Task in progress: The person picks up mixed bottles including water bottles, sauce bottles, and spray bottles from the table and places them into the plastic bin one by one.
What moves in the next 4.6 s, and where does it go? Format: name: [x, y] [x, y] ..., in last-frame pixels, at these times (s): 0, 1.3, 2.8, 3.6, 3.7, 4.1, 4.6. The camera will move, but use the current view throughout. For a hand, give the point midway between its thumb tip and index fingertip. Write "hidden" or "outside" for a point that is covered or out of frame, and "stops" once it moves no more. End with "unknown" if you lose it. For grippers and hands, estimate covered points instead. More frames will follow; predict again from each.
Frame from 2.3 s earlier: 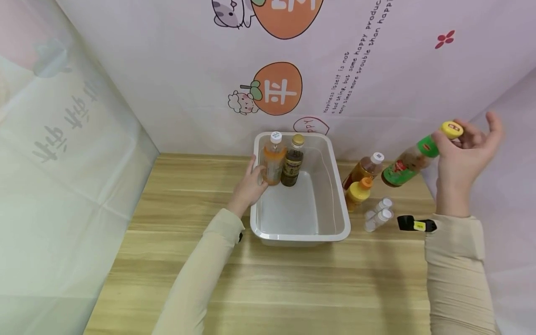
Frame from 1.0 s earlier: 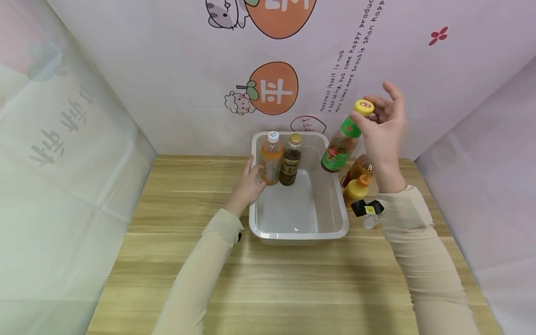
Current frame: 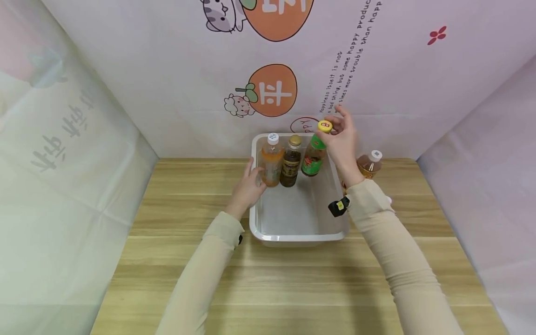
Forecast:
green-labeled sauce bottle with yellow cap: [316, 153] [310, 164] stops
right hand: [330, 118] [322, 135] [319, 142] [318, 143] [318, 142] [320, 140] [325, 137]

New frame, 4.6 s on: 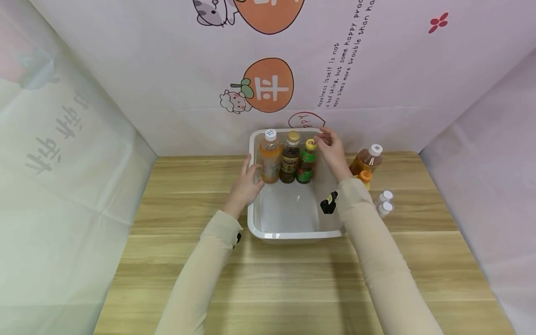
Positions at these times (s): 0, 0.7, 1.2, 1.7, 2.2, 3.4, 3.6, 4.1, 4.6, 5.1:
red-labeled amber bottle with white cap: [364, 163] [364, 163] [364, 163] [364, 163] [364, 163] [362, 164] [363, 165] [366, 163] [374, 152] [375, 140]
right hand: [323, 132] [350, 121] [377, 119] [386, 131] [383, 141] [380, 148] [383, 147] [391, 143] [403, 126] [408, 110]

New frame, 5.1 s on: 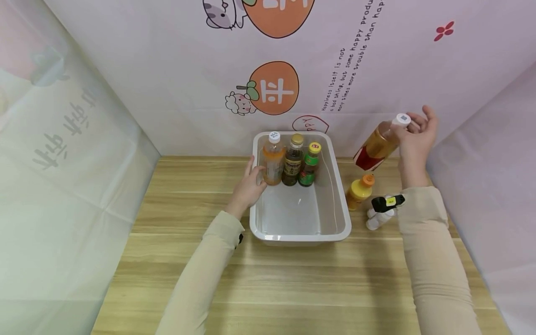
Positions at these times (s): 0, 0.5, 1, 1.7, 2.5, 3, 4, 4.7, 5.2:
red-labeled amber bottle with white cap: [379, 144] [371, 138] [355, 138] [322, 149] [291, 168] [282, 178] [274, 183] stops
right hand: [413, 116] [404, 104] [383, 102] [339, 112] [299, 136] [287, 151] [279, 158] stops

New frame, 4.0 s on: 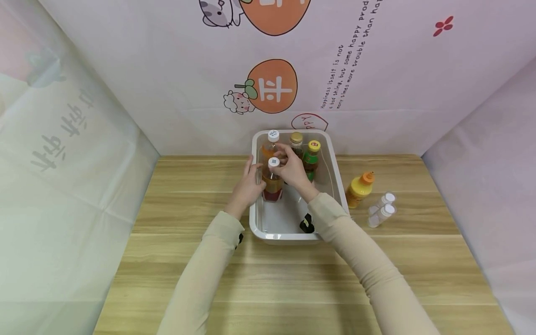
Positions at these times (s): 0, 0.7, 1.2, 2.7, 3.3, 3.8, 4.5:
right hand: [278, 156] [276, 158] [278, 160] [308, 136] [348, 126] [361, 138] [381, 153]

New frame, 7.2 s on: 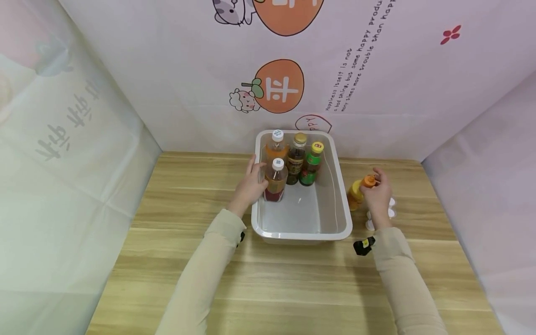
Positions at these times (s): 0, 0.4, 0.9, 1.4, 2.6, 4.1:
yellow squeeze bottle with orange cap: [358, 192] [358, 192] [360, 190] [365, 175] [327, 164] [295, 183]
right hand: [374, 177] [375, 179] [377, 174] [387, 153] [340, 135] [300, 162]

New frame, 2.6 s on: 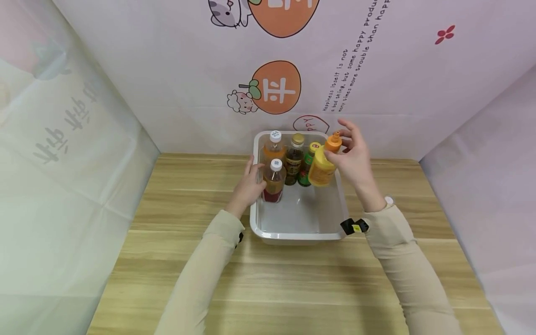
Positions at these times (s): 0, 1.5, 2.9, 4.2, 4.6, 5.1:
yellow squeeze bottle with orange cap: [324, 164] [293, 183] stops
right hand: [337, 136] [298, 162] [296, 168] [306, 166] [320, 156] [344, 156]

